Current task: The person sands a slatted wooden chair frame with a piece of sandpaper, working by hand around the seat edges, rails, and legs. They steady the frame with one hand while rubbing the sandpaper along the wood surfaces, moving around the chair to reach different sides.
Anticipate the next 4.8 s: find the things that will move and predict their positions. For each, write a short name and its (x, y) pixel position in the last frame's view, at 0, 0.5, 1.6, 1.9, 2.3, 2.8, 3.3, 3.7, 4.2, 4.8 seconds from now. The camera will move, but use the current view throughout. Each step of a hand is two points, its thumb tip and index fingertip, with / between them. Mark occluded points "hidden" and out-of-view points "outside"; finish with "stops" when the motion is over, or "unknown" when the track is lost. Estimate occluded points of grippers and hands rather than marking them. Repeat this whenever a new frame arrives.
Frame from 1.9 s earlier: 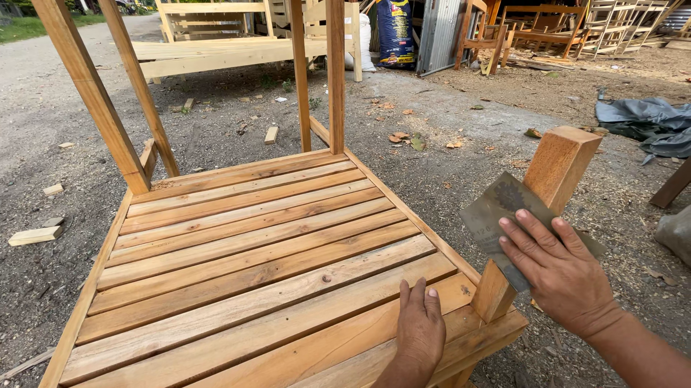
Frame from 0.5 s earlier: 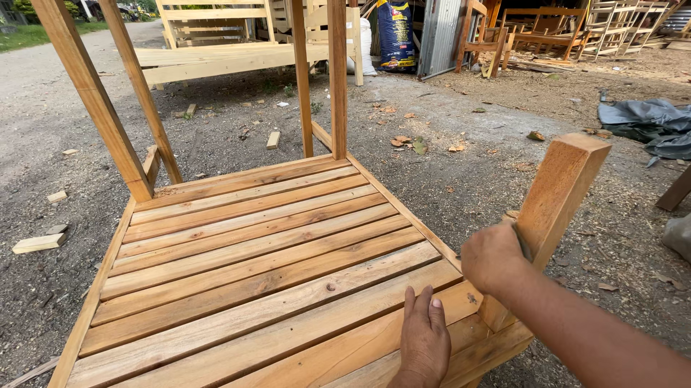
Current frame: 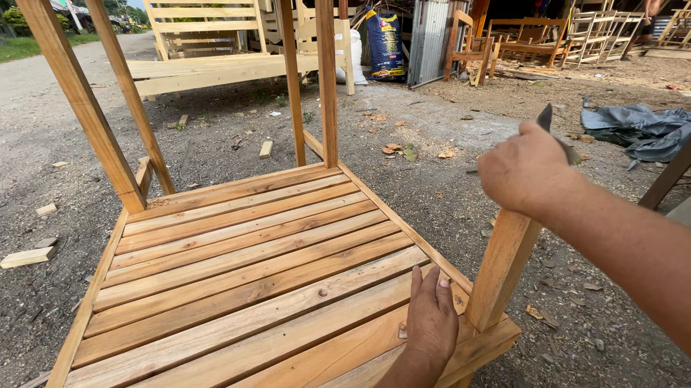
gray sandpaper sheet: (551, 131) (522, 136) (526, 142) (518, 140) (512, 141) (521, 134) (524, 139) (511, 144) (514, 139) (565, 133)
left hand: (443, 278)/(436, 270) (462, 277)/(455, 271) (443, 268)/(440, 262) (445, 271)/(441, 263) (447, 269)/(443, 262) (450, 269)/(447, 265) (459, 272)/(454, 270) (451, 277)/(447, 273) (457, 272)/(451, 266) (480, 250)/(464, 238)
right hand: (501, 189)/(523, 190) (516, 165)/(515, 144) (536, 168)/(518, 139) (531, 158)/(514, 138) (534, 156)/(516, 139) (531, 137)/(539, 145) (533, 153)/(537, 142) (532, 159)/(517, 148) (526, 165)/(507, 141) (505, 174)/(509, 172)

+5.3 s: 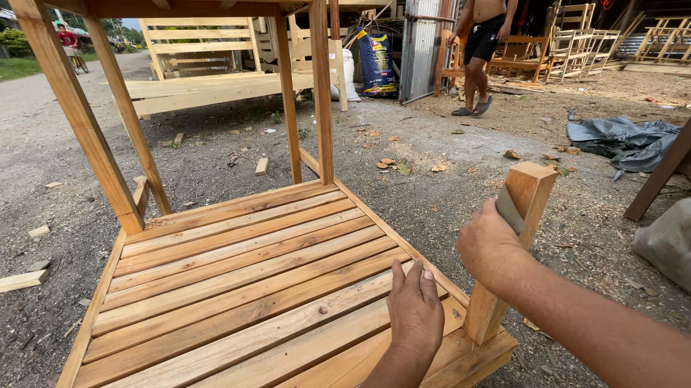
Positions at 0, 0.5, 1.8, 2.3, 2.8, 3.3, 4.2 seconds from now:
gray sandpaper sheet: (509, 210) (499, 204) (487, 282) (518, 358) (533, 252) (502, 318) outside
left hand: (426, 271)/(419, 262) (424, 277)/(420, 270) (436, 307)/(433, 300) (428, 313)/(422, 309) (428, 313)/(422, 308) (436, 323)/(429, 320) (484, 375)/(484, 355)
right hand: (487, 263)/(485, 249) (501, 260)/(487, 235) (505, 318)/(481, 294) (510, 382)/(522, 362) (514, 252)/(529, 238) (491, 321)/(504, 308) outside/(471, 377)

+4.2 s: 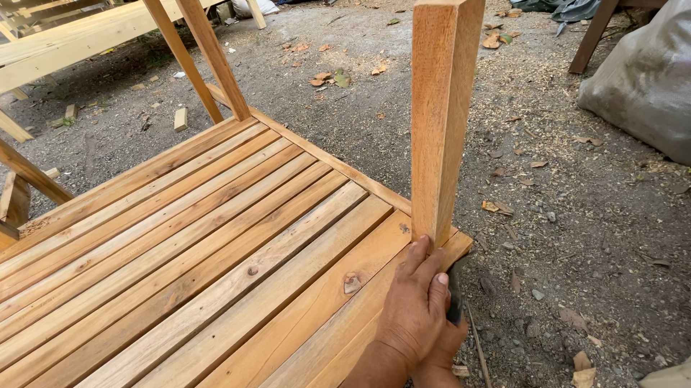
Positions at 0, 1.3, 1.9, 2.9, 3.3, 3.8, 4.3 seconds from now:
left hand: (440, 273)/(439, 251) (448, 278)/(410, 224) (449, 279)/(412, 223) (453, 282)/(414, 221) stops
right hand: (446, 281)/(434, 272) (431, 284)/(415, 276) (437, 283)/(426, 277) (434, 289)/(423, 282) (442, 296)/(434, 288) (442, 290)/(428, 281) (444, 287)/(432, 282)

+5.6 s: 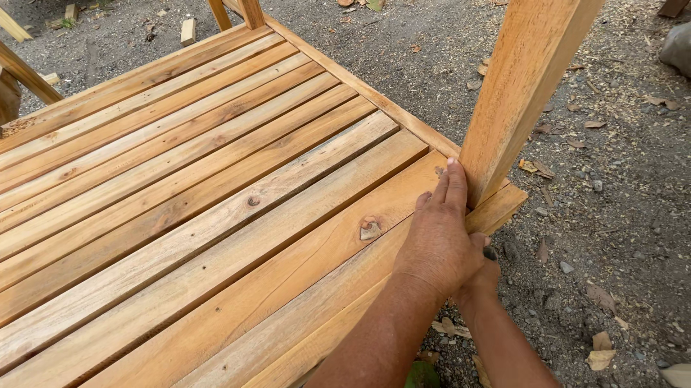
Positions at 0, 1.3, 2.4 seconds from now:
right hand: (477, 234)/(462, 235) (418, 306)/(408, 285) (393, 278)/(399, 262)

